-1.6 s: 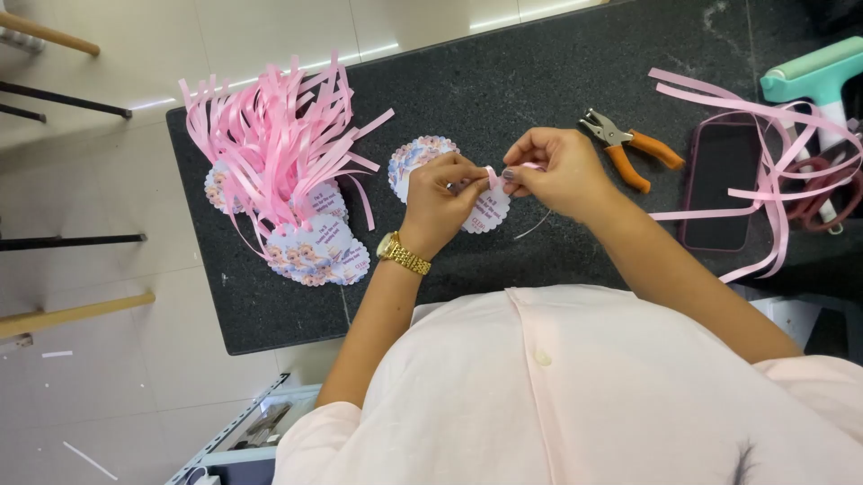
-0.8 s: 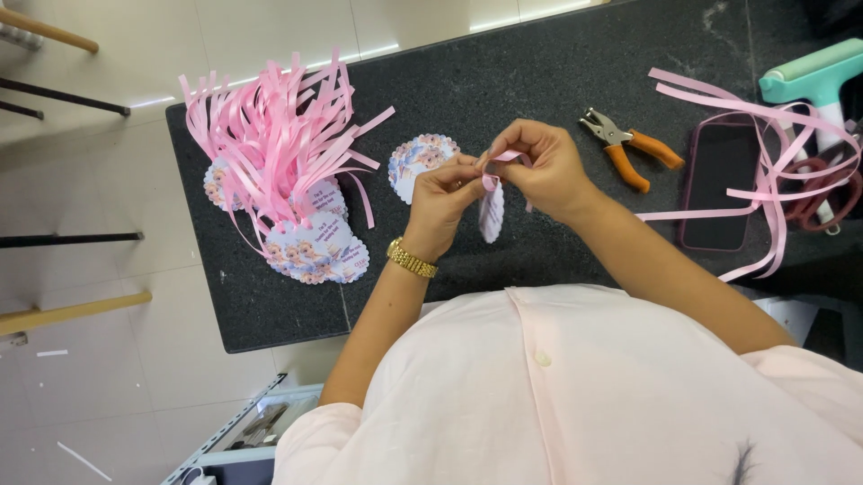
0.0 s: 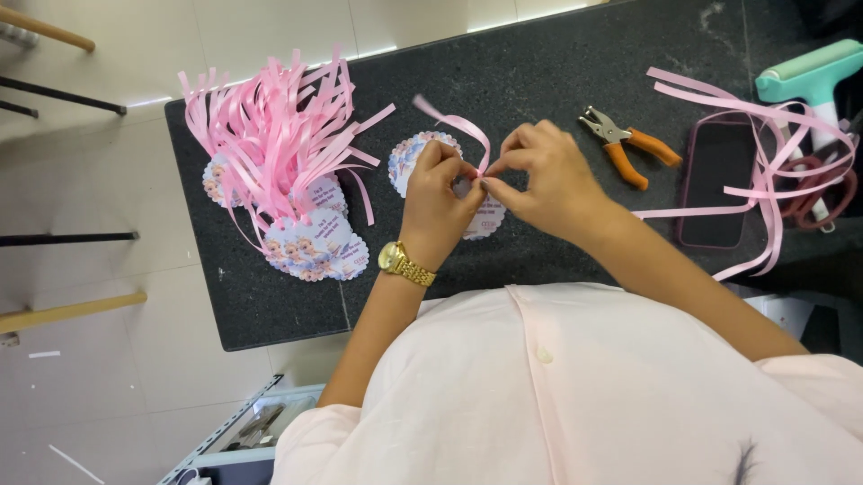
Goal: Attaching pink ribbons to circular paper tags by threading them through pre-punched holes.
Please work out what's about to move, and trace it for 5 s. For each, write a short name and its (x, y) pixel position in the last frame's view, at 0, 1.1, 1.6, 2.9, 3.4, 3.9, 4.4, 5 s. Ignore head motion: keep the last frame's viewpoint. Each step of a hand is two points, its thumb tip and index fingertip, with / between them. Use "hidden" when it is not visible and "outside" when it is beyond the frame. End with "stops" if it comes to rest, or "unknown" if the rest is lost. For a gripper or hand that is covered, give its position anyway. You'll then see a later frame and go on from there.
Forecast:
scalloped round paper tag: (481, 212) (500, 211) (506, 207) (475, 157) (455, 169) (453, 168) (478, 209) (341, 228)
pink satin ribbon: (479, 145) (493, 169) (502, 161) (499, 182) (484, 154) (492, 158) (478, 146) (317, 182)
left hand: (477, 180)/(473, 181) (502, 191)/(475, 152) (503, 188)/(488, 173) (482, 170)/(487, 175) (466, 157)/(470, 161) (456, 167)/(454, 163) (480, 204)/(476, 178) (344, 225)/(305, 176)
right hand: (488, 181)/(497, 176) (500, 158)/(489, 153) (514, 143)/(496, 148) (496, 163)/(502, 172) (477, 185)/(476, 148) (535, 155)/(509, 161) (493, 129)/(484, 129) (775, 141)/(751, 109)

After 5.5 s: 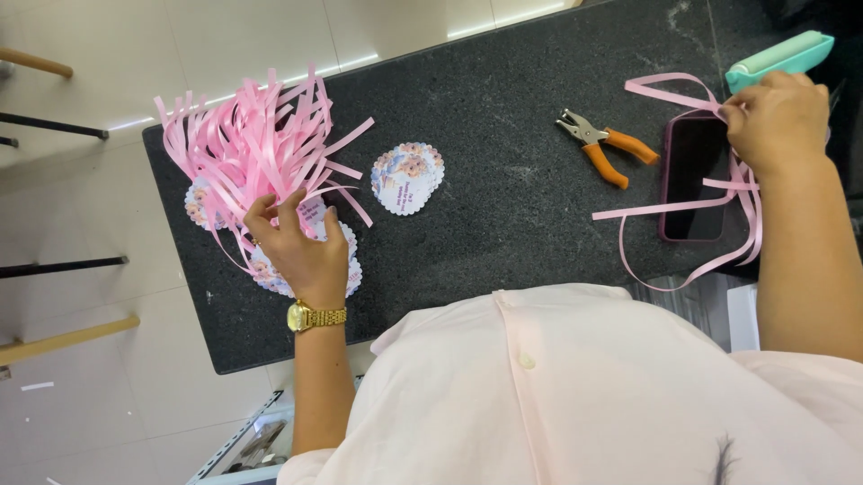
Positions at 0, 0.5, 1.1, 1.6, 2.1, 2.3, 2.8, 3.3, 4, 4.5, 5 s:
scalloped round paper tag: (407, 178) (407, 178) (407, 178) (407, 178) (407, 178) (407, 178) (407, 178) (407, 177) (431, 163) (438, 175) (445, 177)
pink satin ribbon: (708, 104) (576, 146) (519, 88) (494, 54) (485, 64) (485, 63) (500, 124) (528, 161) (475, 199) (476, 181) (449, 175)
left hand: (325, 208)/(303, 192) (548, 201)/(546, 120) (458, 108)/(482, 89) (483, 98)/(515, 95) (480, 104)/(509, 114) (485, 109)/(507, 128) (499, 176)/(512, 190) (420, 211)/(405, 189) (438, 177)/(433, 161) (432, 172)/(434, 167) (442, 178)/(444, 168)
right hand: (725, 104)/(732, 104) (594, 149)/(569, 144) (539, 88)/(527, 105) (495, 47)/(475, 45) outside outside (497, 77)/(489, 65) (514, 127)/(509, 122) (450, 163)/(443, 155) (452, 168)/(441, 167) (456, 166)/(449, 170)

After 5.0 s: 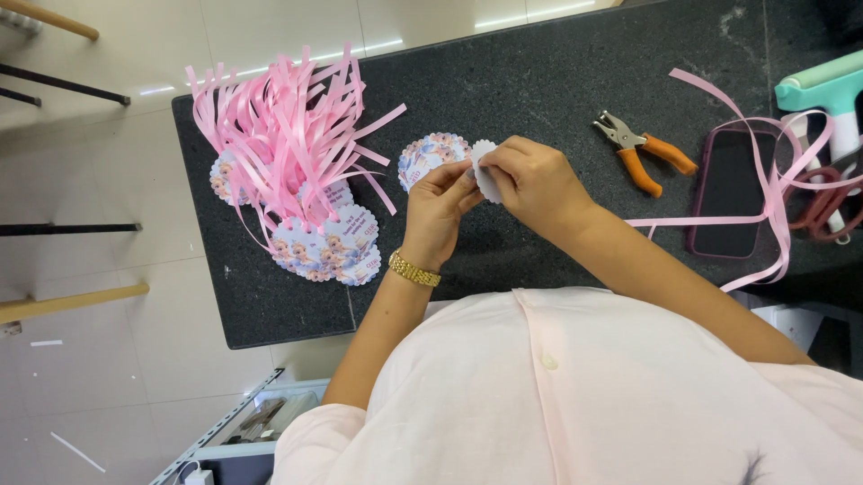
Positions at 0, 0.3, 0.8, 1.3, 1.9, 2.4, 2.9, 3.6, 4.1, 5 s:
scalloped round paper tag: (487, 171) (490, 180) (479, 166) (490, 165) (489, 172) (492, 173) (491, 180) (488, 185) (486, 197) (495, 196)
pink satin ribbon: (481, 168) (484, 170) (497, 195) (492, 164) (504, 203) (501, 203) (497, 208) (489, 214) (491, 204) (493, 183)
left hand: (474, 171)/(476, 161) (477, 175)/(481, 174) (475, 169)/(473, 174) (483, 168)/(472, 155) (487, 169)/(481, 156) (491, 177)/(484, 161) (487, 175)/(482, 164) (478, 172)/(472, 176) (485, 186)/(493, 153) (490, 181)/(498, 150)

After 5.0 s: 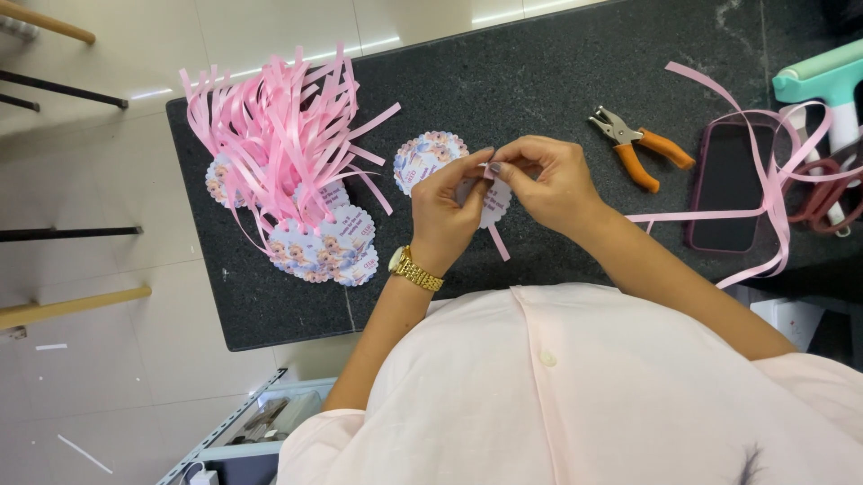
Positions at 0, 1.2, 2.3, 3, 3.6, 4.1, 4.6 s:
scalloped round paper tag: (485, 198) (483, 208) (481, 220) (487, 221) (486, 216) (492, 222) (479, 208)
left hand: (485, 180)/(492, 149) (482, 182)/(481, 151) (495, 203)/(484, 162) (491, 196)/(481, 158) (492, 188)/(476, 157) (489, 191)/(488, 178) (495, 199)/(483, 188)
right hand: (499, 163)/(490, 160) (498, 172)/(494, 175) (494, 183)/(499, 188) (496, 180)/(494, 183) (487, 187)/(493, 187) (495, 186)/(495, 156) (505, 153)/(504, 157)

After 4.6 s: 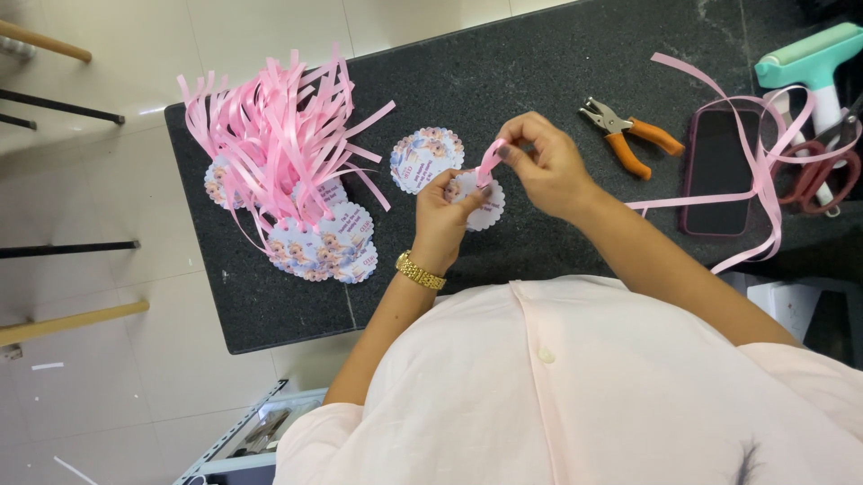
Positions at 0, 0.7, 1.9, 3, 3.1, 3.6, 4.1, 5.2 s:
scalloped round paper tag: (476, 199) (455, 170) (469, 171) (443, 160) (453, 162) (471, 175) stops
pink satin ribbon: (491, 159) (541, 172) (488, 170) (483, 180) (479, 173) (498, 142) (482, 163) (479, 157)
left hand: (492, 190)/(480, 179) (453, 174)/(465, 180) (472, 170)/(481, 166) (449, 153)/(456, 150) (454, 156)/(463, 154) (472, 171)/(469, 169) (469, 164)/(463, 174) (476, 170)/(469, 169)
right hand: (500, 143)/(499, 147) (602, 172)/(602, 174) (513, 150)/(496, 166) (497, 193)/(513, 155) (478, 173)/(479, 161) (518, 125)/(507, 133) (499, 159)/(487, 164) (486, 144)/(479, 152)

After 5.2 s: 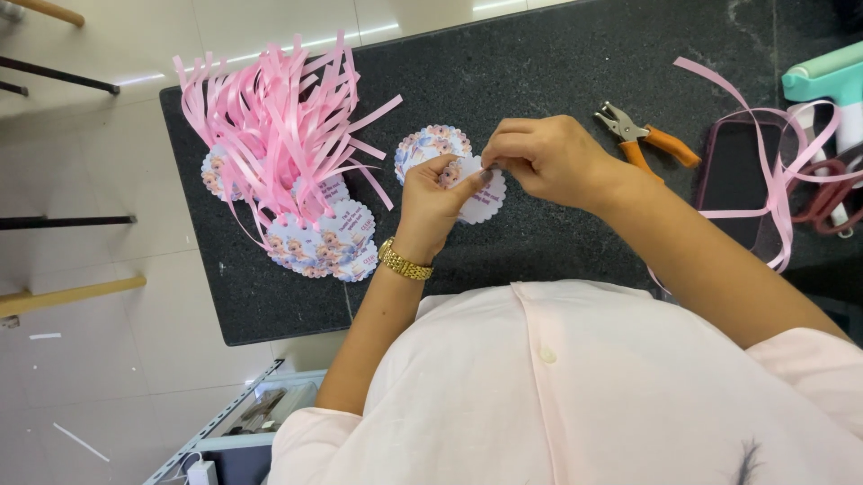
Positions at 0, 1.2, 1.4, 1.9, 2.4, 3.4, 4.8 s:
scalloped round paper tag: (476, 190) (473, 203) (488, 220) (489, 230) (356, 220) (366, 229) (366, 229)
pink satin ribbon: (487, 167) (504, 155) (500, 151) (496, 161) (326, 193) hidden hidden
pink satin ribbon: (748, 109) (748, 109) (748, 109) (748, 109) (745, 121) (667, 127) (562, 51)
left hand: (483, 180)/(476, 178) (485, 192)/(467, 156) (497, 214)/(496, 199) (498, 229)/(511, 178) (338, 212)/(314, 189) (536, 183)/(532, 128) (533, 100)/(560, 124)
right hand: (495, 155)/(488, 163) (516, 134)/(521, 148) (495, 136)/(497, 141) (498, 135)/(486, 141) (746, 138)/(748, 132) (644, 106)/(629, 96) outside

